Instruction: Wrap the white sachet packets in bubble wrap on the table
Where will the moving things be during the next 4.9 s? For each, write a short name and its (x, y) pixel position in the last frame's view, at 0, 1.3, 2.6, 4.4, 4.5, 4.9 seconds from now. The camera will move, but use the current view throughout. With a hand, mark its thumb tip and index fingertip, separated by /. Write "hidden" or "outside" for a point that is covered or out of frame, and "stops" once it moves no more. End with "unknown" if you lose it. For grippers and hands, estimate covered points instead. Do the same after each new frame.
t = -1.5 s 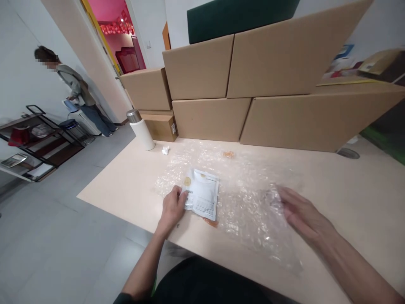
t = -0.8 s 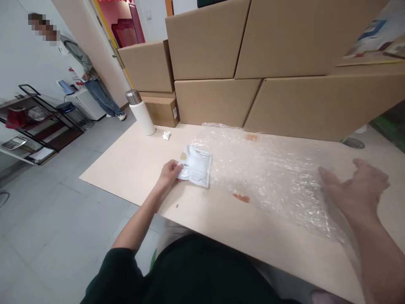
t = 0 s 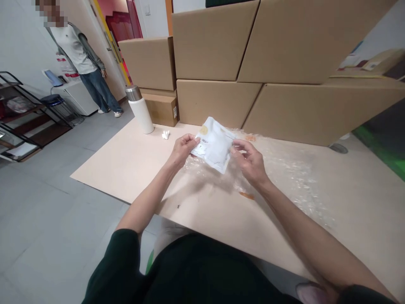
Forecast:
white sachet packets with gold dots: (214, 144) (227, 157) (288, 166) (240, 170) (241, 168) (244, 169)
clear bubble wrap sheet: (253, 169) (268, 166) (286, 160) (242, 173) (243, 171) (245, 172)
left hand: (203, 138)/(196, 144) (225, 159)/(228, 160) (299, 180)/(299, 169) (232, 161)/(215, 147) (233, 159)/(219, 144) (235, 162)/(235, 151)
right hand: (231, 149)/(231, 142) (234, 154)/(217, 155) (296, 170)/(291, 167) (252, 151)/(259, 154) (255, 152)/(261, 150) (251, 167)/(257, 150)

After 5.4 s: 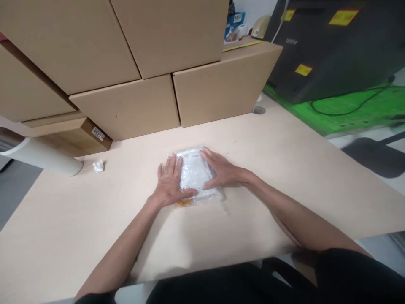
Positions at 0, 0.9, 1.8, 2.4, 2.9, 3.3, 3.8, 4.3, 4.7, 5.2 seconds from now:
white sachet packets with gold dots: (196, 172) (192, 173) (193, 173) (194, 171) (177, 172) (158, 178) (170, 191) (175, 195) stops
clear bubble wrap sheet: (197, 175) (195, 176) (196, 175) (198, 172) (190, 170) (188, 178) (201, 183) (202, 182) (189, 181) (196, 181)
left hand: (195, 192)/(182, 158) (186, 198)/(177, 159) (185, 181)/(174, 156) (201, 195)/(204, 176) (150, 167)/(157, 159) (138, 182)/(125, 172) (145, 211)/(148, 197) (159, 218)/(161, 215) (121, 225)/(117, 215) (150, 207)/(150, 211)

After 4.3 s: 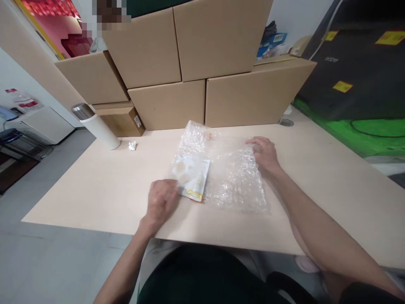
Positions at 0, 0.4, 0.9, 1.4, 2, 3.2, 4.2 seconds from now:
white sachet packets with gold dots: (190, 177) (189, 178) (190, 176) (168, 162) (163, 175) (158, 172) (189, 168)
clear bubble wrap sheet: (216, 171) (204, 169) (210, 171) (210, 170) (204, 165) (200, 168) (213, 166)
left hand: (175, 187)/(176, 186) (145, 186)/(143, 179) (169, 179)/(167, 184) (149, 169)/(148, 173) (146, 186)/(144, 193) (146, 179)/(145, 179) (175, 165)/(167, 159)
right hand: (252, 150)/(244, 143) (254, 150)/(246, 144) (257, 152)/(248, 147) (262, 149)/(253, 141) (186, 172)/(184, 167) (160, 178)/(156, 179) (192, 162)/(191, 171)

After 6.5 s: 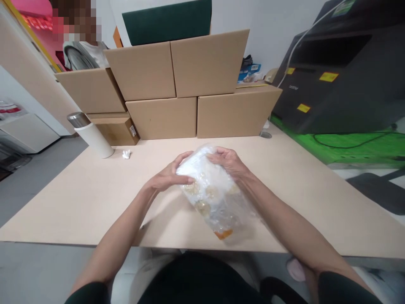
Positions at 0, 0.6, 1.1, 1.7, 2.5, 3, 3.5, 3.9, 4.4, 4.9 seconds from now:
white sachet packets with gold dots: (206, 184) (198, 173) (195, 172) (196, 174) (196, 170) (196, 168) (167, 163) (172, 173) (177, 183) (186, 182)
clear bubble wrap sheet: (212, 192) (201, 177) (198, 176) (197, 176) (199, 174) (200, 170) (187, 162) (200, 181) (195, 179) (200, 183)
left hand: (193, 180)/(194, 153) (189, 166)/(181, 159) (199, 189)/(189, 162) (192, 195)/(188, 162) (193, 189)/(190, 163) (195, 185)/(203, 181) (151, 167)/(150, 167) (157, 186)/(148, 171) (128, 192)/(111, 183) (170, 186)/(167, 189)
right hand: (207, 156)/(207, 155) (200, 153)/(199, 148) (191, 172)/(191, 158) (201, 189)/(198, 160) (207, 175)/(208, 155) (215, 167)/(215, 159) (236, 155)/(238, 148) (247, 146)/(245, 151) (238, 155)/(245, 148) (231, 160)/(231, 154)

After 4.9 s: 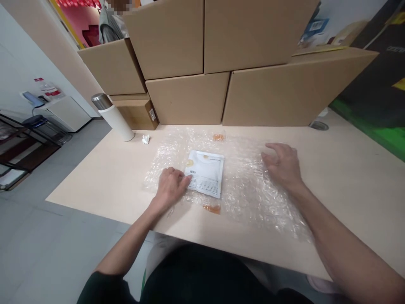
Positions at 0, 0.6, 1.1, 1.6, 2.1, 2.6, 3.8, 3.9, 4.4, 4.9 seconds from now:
white sachet packets with gold dots: (204, 173) (181, 169) (172, 169) (169, 167) (204, 167) (201, 171) (241, 170) (241, 168) (226, 185) (213, 169)
clear bubble wrap sheet: (221, 177) (222, 177) (217, 175) (216, 172) (223, 168) (224, 173) (250, 167) (248, 170) (235, 196) (217, 174)
left hand: (188, 176)/(185, 179) (164, 170)/(162, 175) (154, 171)/(152, 176) (155, 168)/(155, 168) (213, 182)/(215, 174) (191, 168)/(180, 157) (260, 190)/(257, 174) (249, 177)/(247, 161) (208, 171)/(213, 150) (202, 152)/(194, 142)
right hand: (264, 154)/(264, 147) (256, 160)/(254, 157) (220, 164)/(214, 159) (171, 187)/(168, 177) (216, 188)/(211, 190) (208, 171)/(209, 180) (255, 159)/(260, 163) (244, 163)/(249, 162) (233, 162)/(235, 161) (208, 174)/(210, 156)

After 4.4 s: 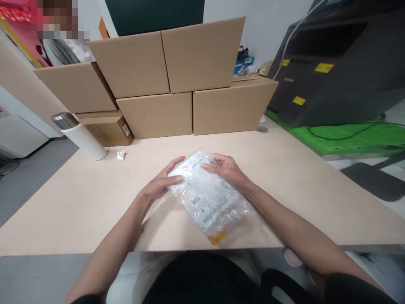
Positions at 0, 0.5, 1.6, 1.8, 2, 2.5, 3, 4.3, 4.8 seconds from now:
white sachet packets with gold dots: (202, 187) (190, 176) (192, 172) (193, 172) (193, 172) (189, 171) (189, 172) (191, 167) (162, 168)
clear bubble wrap sheet: (209, 195) (194, 180) (195, 177) (196, 177) (196, 176) (191, 176) (191, 176) (197, 172) (178, 168)
left hand: (183, 177)/(187, 158) (179, 161)/(171, 154) unknown
right hand: (202, 166)/(205, 165) (186, 180)/(186, 164) (196, 182)/(206, 154) (197, 180)/(206, 154) (199, 176)/(204, 155) (199, 182)/(198, 159) (196, 184)/(194, 164) (219, 152)/(211, 156) (219, 151)/(211, 155)

